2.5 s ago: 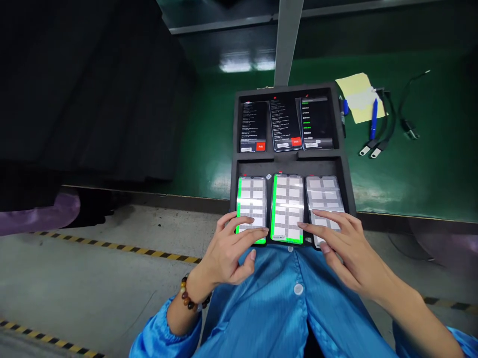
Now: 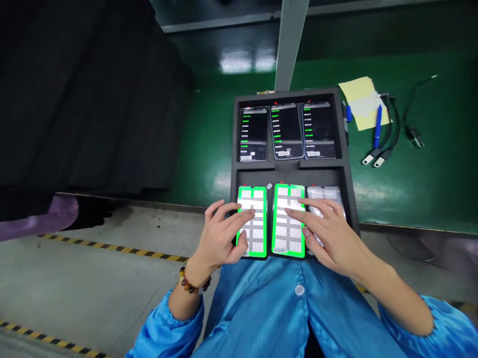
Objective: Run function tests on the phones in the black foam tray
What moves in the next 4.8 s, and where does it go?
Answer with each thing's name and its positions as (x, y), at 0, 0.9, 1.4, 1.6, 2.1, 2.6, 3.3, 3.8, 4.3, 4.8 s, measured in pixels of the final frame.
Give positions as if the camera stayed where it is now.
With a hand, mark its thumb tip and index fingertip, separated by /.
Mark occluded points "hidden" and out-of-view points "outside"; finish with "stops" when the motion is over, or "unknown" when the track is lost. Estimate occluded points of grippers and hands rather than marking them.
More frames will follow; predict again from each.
left hand: (242, 232)/(256, 217) (230, 265)/(243, 249) (252, 267)/(268, 250) (233, 253)/(244, 236) (249, 250)/(262, 235) (256, 244)/(266, 227) (259, 232)/(271, 216) (254, 220)/(263, 203) (236, 196)/(236, 177) (234, 185)/(235, 168)
right hand: (307, 229)/(287, 214) (303, 263)/(280, 245) (323, 267)/(302, 247) (303, 252)/(283, 234) (320, 249)/(301, 230) (315, 237)/(295, 219) (322, 228)/(304, 212) (301, 212)/(283, 200) (338, 206)/(321, 191) (339, 249)/(317, 229)

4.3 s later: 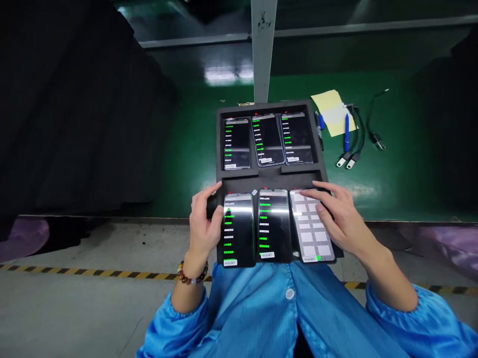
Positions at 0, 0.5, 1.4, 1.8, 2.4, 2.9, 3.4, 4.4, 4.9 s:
left hand: (221, 205)/(220, 186) (219, 194)/(220, 177) stops
right hand: (317, 207)/(302, 194) (321, 248)/(299, 231) (359, 269)/(339, 249) (344, 229)/(326, 212) (320, 206)/(303, 191) (326, 211)/(308, 194) (345, 273)/(322, 256) (345, 251)/(325, 232) (343, 241)/(325, 222)

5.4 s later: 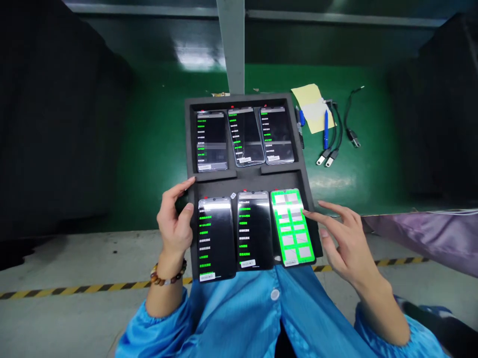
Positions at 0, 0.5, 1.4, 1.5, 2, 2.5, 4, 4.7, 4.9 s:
left hand: (192, 202)/(189, 183) (191, 203)/(189, 184) (191, 197)/(190, 179) (190, 199)/(187, 181) (192, 252)/(203, 243) (237, 245)/(251, 228) (232, 257)/(250, 241) (231, 247)/(246, 229) (229, 237)/(245, 219)
right hand: (319, 229)/(302, 213) (295, 221)/(278, 204) (311, 211)/(309, 188) (312, 211)/(309, 189) (319, 245)/(304, 232) (305, 238)/(287, 226) (304, 204)/(290, 192) (311, 231)/(295, 220) (311, 229)/(294, 218)

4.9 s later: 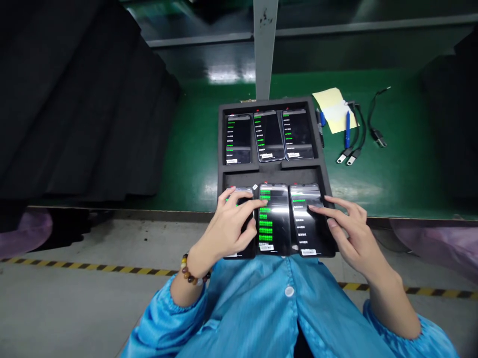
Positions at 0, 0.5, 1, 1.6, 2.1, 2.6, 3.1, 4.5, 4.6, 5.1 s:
left hand: (251, 219)/(266, 205) (251, 218)/(266, 206) (218, 222)/(232, 212) (214, 236)/(229, 225) (217, 231)/(230, 220) (243, 258)/(244, 230) (234, 254)/(236, 252) (284, 183)/(277, 180) (285, 179)/(276, 181) (263, 193)/(266, 181)
right hand: (330, 221)/(313, 209) (334, 228)/(316, 216) (322, 225)/(304, 210) (329, 225)/(310, 210) (306, 232)/(288, 217) (310, 255)/(312, 224) (319, 253)/(317, 253) (290, 281)/(277, 284) (296, 257)/(285, 268) (305, 265)/(294, 263)

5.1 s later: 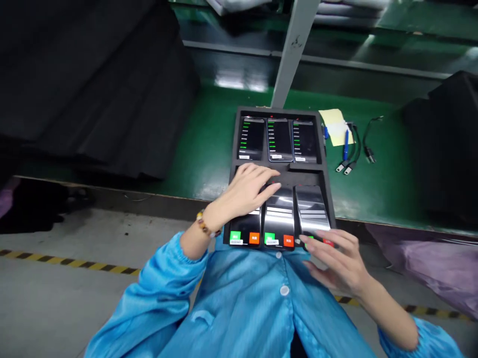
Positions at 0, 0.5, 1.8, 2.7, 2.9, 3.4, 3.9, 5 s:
left hand: (277, 184)/(278, 176) (237, 226)/(231, 194) (231, 226)/(243, 221) (241, 190)/(261, 192) (248, 189)/(260, 194) (247, 190)/(261, 194) (243, 195)/(262, 194) (243, 143)/(239, 138)
right hand: (307, 255)/(301, 250) (296, 251)/(287, 229) (324, 227)/(320, 208) (302, 201)/(320, 187) (303, 203)/(323, 189) (302, 200)/(324, 191) (301, 202)/(325, 194) (270, 202)/(292, 185)

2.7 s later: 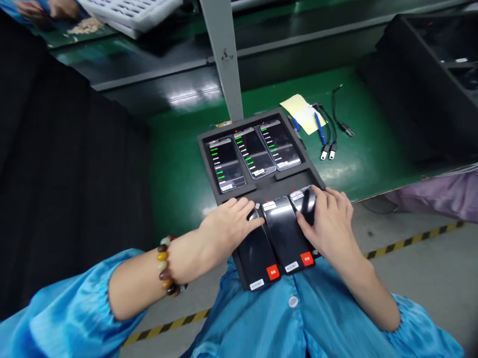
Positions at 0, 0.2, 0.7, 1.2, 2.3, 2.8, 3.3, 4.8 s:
left hand: (239, 228)/(260, 219) (246, 223)/(260, 221) (245, 226)/(260, 222) (243, 230)/(261, 222) (220, 182)/(214, 176) (213, 188)/(208, 181) (226, 202)/(211, 187) (249, 263)/(258, 245)
right hand: (303, 211)/(314, 189) (304, 212)/(317, 190) (302, 211)/(319, 192) (302, 212)/(321, 194) (273, 227)/(287, 200) (273, 229)/(289, 204) (339, 184)/(338, 177) (344, 246)/(324, 240)

